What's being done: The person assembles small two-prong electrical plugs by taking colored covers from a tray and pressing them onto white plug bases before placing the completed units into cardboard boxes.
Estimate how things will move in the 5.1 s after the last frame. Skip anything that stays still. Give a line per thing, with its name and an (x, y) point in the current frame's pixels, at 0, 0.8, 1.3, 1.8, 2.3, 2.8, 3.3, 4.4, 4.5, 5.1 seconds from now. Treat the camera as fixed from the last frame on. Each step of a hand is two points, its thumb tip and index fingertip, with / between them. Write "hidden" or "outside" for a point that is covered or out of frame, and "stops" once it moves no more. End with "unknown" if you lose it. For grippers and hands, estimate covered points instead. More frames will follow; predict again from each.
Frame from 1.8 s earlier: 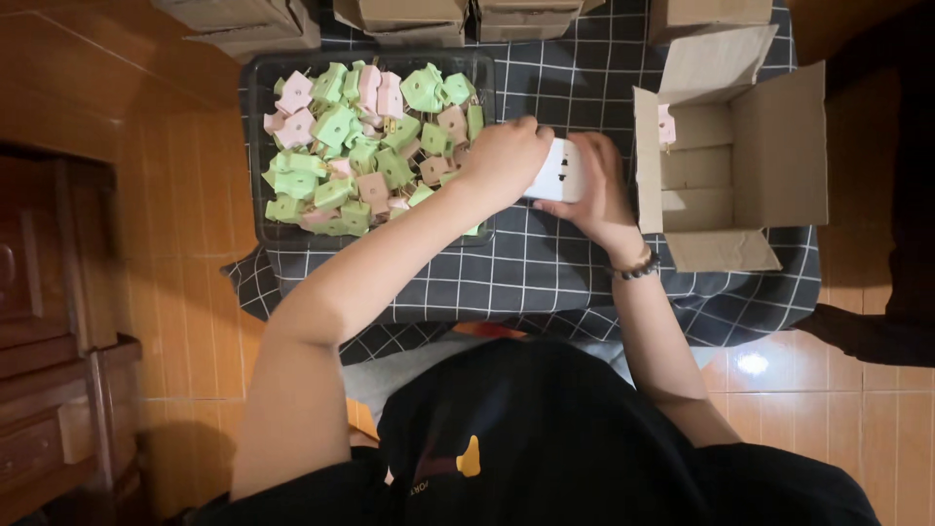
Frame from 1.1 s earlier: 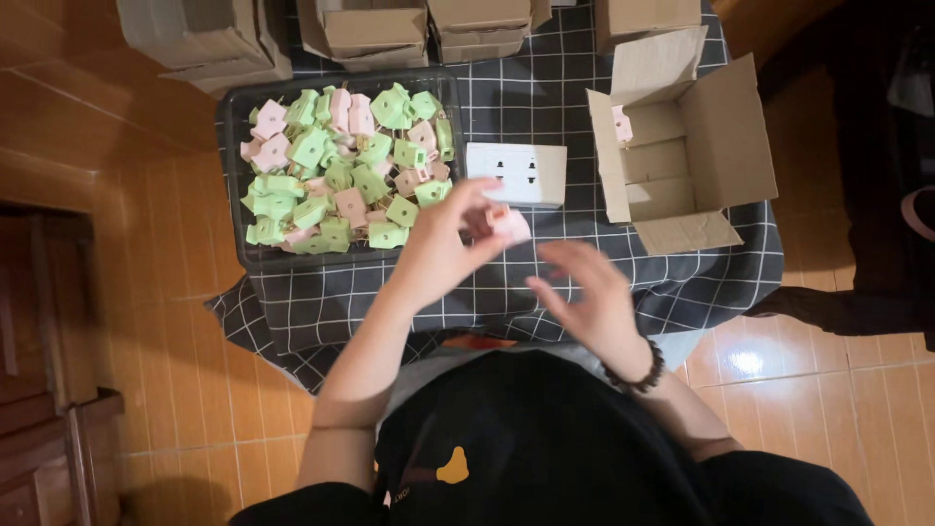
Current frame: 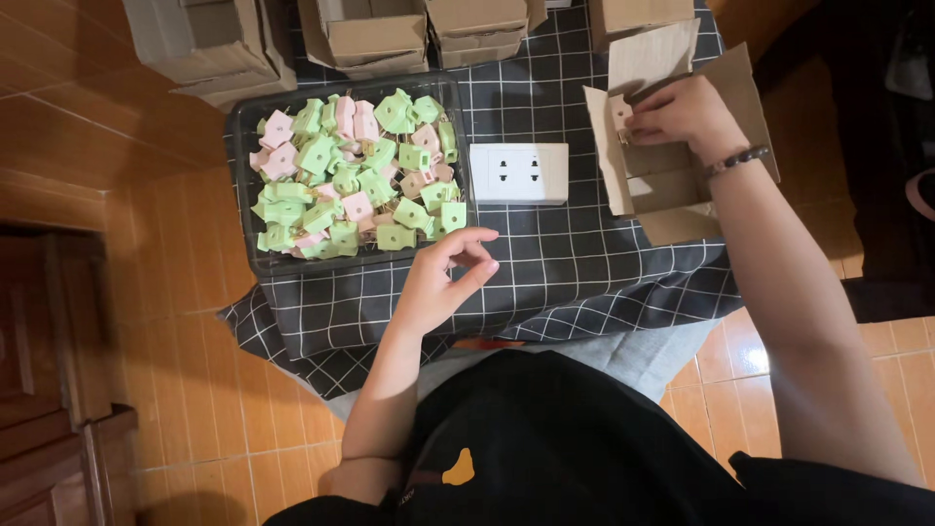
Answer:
pink two-prong plug: (622, 114) (592, 122) (592, 122) hidden hidden hidden hidden hidden hidden hidden
pink two-prong plug: (365, 121) (385, 110) (405, 98) (509, 141) (496, 141) (506, 147) (495, 150) (476, 147) (477, 150) (489, 156)
left hand: (494, 266)/(497, 240) (331, 134)/(355, 101) (432, 129)/(383, 45) (469, 163)/(457, 109) (452, 154)/(431, 116) (471, 181)/(437, 117) (457, 146)/(439, 97) (468, 155)/(445, 103) (477, 158)/(451, 104) (460, 168)/(430, 99)
right hand: (623, 124)/(630, 118) (487, 307)/(491, 310) (459, 190)/(458, 151) (530, 127)/(532, 105) (506, 155)/(508, 92) (519, 181)/(520, 98) (507, 196)/(507, 116) (494, 155)/(489, 85) (500, 169)/(506, 82) (521, 158)/(511, 113)

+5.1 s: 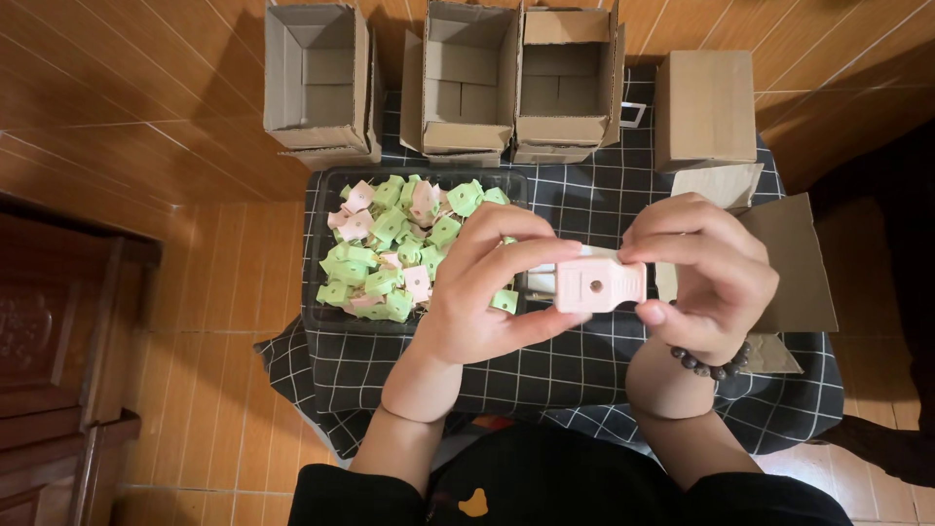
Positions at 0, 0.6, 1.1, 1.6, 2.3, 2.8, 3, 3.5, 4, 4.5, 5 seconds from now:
pink two-prong plug: (599, 285) (586, 276) (579, 272) (581, 283) (586, 271) (583, 283) (573, 278) (582, 279) (581, 282) (604, 276) (597, 268)
left hand: (583, 303)/(570, 242) (567, 285)/(564, 237) (567, 294)/(548, 237) (590, 304)/(587, 256) (550, 266)/(565, 262) (602, 317)/(578, 264) (600, 311)/(574, 256) (576, 295)/(559, 245) (583, 301)/(563, 246) (584, 288)/(592, 242) (580, 278)/(579, 230)
right hand: (639, 301)/(630, 255) (620, 310)/(623, 256) (607, 281)/(596, 231) (576, 272)/(566, 239) (605, 283)/(620, 256) (603, 267)/(581, 245) (606, 262)/(595, 235) (609, 307)/(620, 252) (604, 323)/(612, 260) (592, 329)/(634, 263) (614, 303)/(642, 244)

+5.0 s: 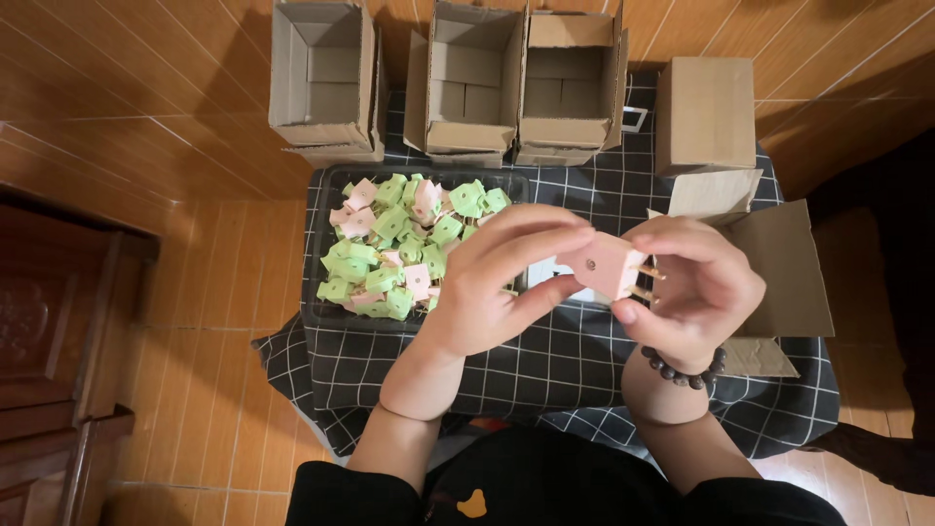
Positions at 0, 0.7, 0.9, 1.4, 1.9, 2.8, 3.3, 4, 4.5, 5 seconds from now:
pink two-prong plug: (602, 266) (592, 253) (597, 253) (586, 263) (596, 264) (585, 259) (592, 267) (589, 258) (580, 277) (591, 267)
left hand: (586, 276)/(586, 228) (576, 279)/(566, 228) (572, 268)/(569, 226) (584, 289)/(582, 254) (591, 276)/(600, 237) (575, 280)/(566, 219) (581, 303)/(558, 230) (572, 285)/(557, 227) (586, 305)/(577, 246) (575, 285)/(595, 241)
right hand: (618, 301)/(647, 244) (617, 277)/(629, 226) (618, 273)/(641, 221) (594, 266)/(585, 211) (583, 276)/(578, 219) (603, 278)/(617, 237) (616, 287)/(629, 237) (610, 271)/(631, 225) (571, 261)/(570, 235) (591, 275)/(594, 231)

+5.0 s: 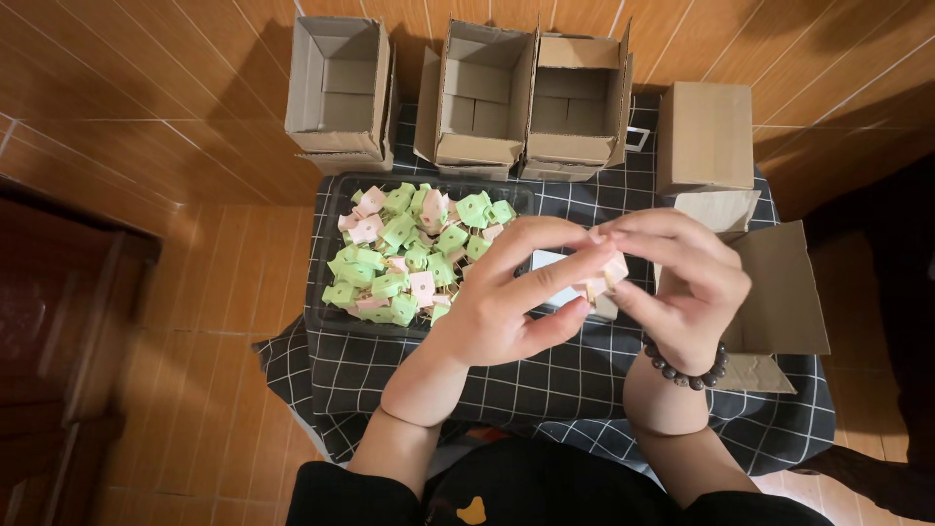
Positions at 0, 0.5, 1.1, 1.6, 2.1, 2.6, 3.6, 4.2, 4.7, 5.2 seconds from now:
pink two-prong plug: (602, 272) (609, 277) (616, 263) (606, 276) (614, 278) (600, 266) (534, 237) (596, 264) (601, 264) (605, 265)
left hand: (586, 288)/(608, 246) (579, 290)/(605, 260) (614, 306)/(604, 248) (597, 303)/(590, 252) (591, 314)/(583, 250) (585, 279)/(586, 226) (549, 276)/(556, 192) (598, 280)/(602, 254) (612, 255)/(608, 262) (598, 278)/(593, 267)
right hand: (601, 279)/(605, 238) (615, 281)/(623, 252) (601, 267)/(636, 262) (603, 283)/(634, 229) (630, 313)/(639, 256) (610, 304)/(635, 257) (581, 311)/(597, 285) (573, 306)/(610, 257) (572, 301)/(613, 245) (578, 297)/(612, 240)

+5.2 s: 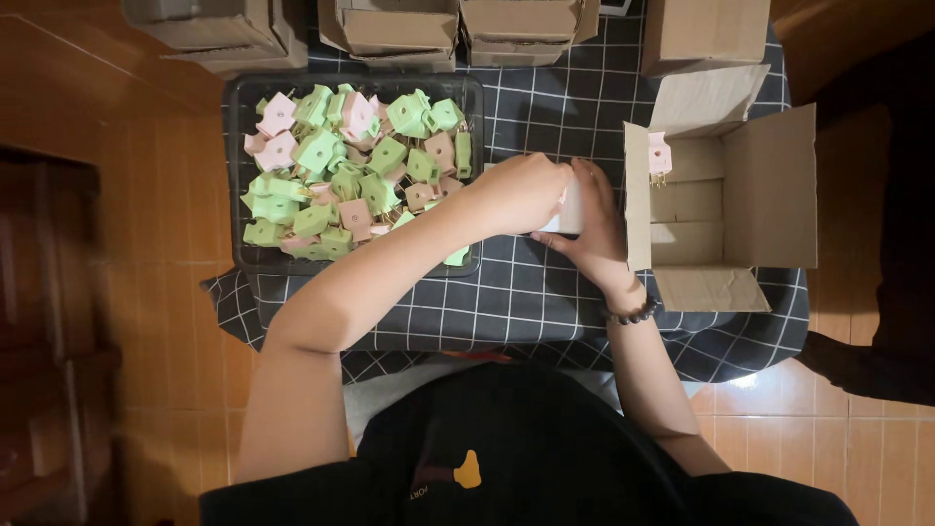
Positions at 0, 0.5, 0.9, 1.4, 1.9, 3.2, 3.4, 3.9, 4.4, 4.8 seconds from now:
pink two-prong plug: (564, 196) (557, 200) (551, 203) (543, 208) hidden (576, 344) (735, 255) (712, 168) (694, 169) (686, 175)
left hand: (555, 213)/(550, 199) (563, 216)/(556, 191) (589, 228)/(571, 188) (548, 203)/(554, 213) (537, 202)/(536, 204) (564, 344)/(580, 286) (562, 352)/(559, 282) (554, 363)/(567, 342) (553, 362)/(564, 351) (539, 367)/(552, 355)
right hand: (532, 235)/(573, 164) (539, 240)/(570, 168) (533, 245)/(564, 181) (543, 242)/(572, 181) (537, 238)/(569, 173) (568, 356)/(583, 319) (682, 273)/(692, 250) (711, 171)/(725, 168) (698, 171)/(706, 176) (698, 179)/(703, 167)

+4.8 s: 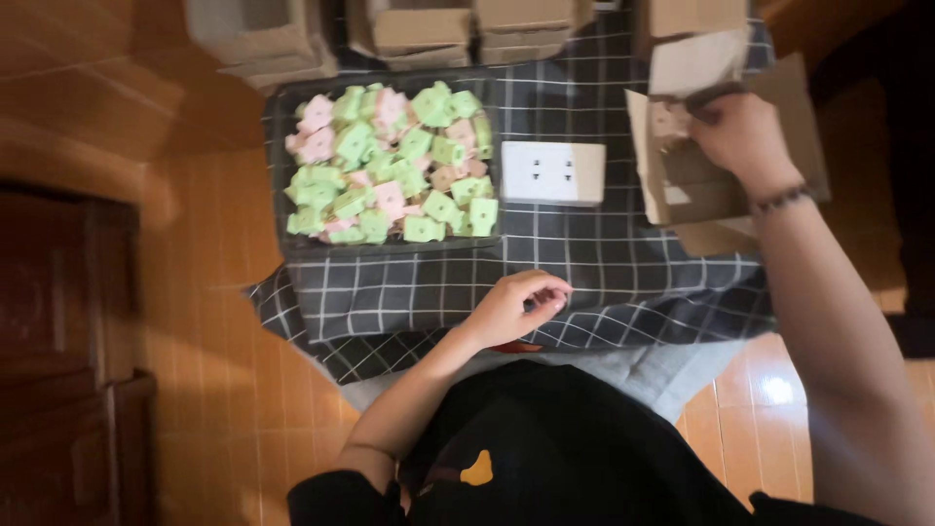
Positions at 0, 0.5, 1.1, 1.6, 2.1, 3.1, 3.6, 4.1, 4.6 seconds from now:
pink two-prong plug: (389, 110) (414, 115) (470, 126) (542, 157) (531, 141) (556, 161) (535, 169) (531, 135) (536, 146)
left hand: (557, 301)/(569, 289) (373, 134)/(397, 120) (431, 163)/(437, 117) (492, 180)/(484, 125) (464, 137)/(458, 92) (513, 178)/(496, 122) (506, 197)/(507, 116) (513, 150)/(488, 81) (514, 153)/(494, 90)
right hand: (688, 129)/(692, 120) (655, 198)/(660, 179) (559, 204)/(566, 135) (556, 195)/(570, 104) (544, 182)/(569, 90) (575, 192)/(586, 113) (551, 188)/(553, 120) (560, 149)/(567, 89) (552, 168)/(561, 117)

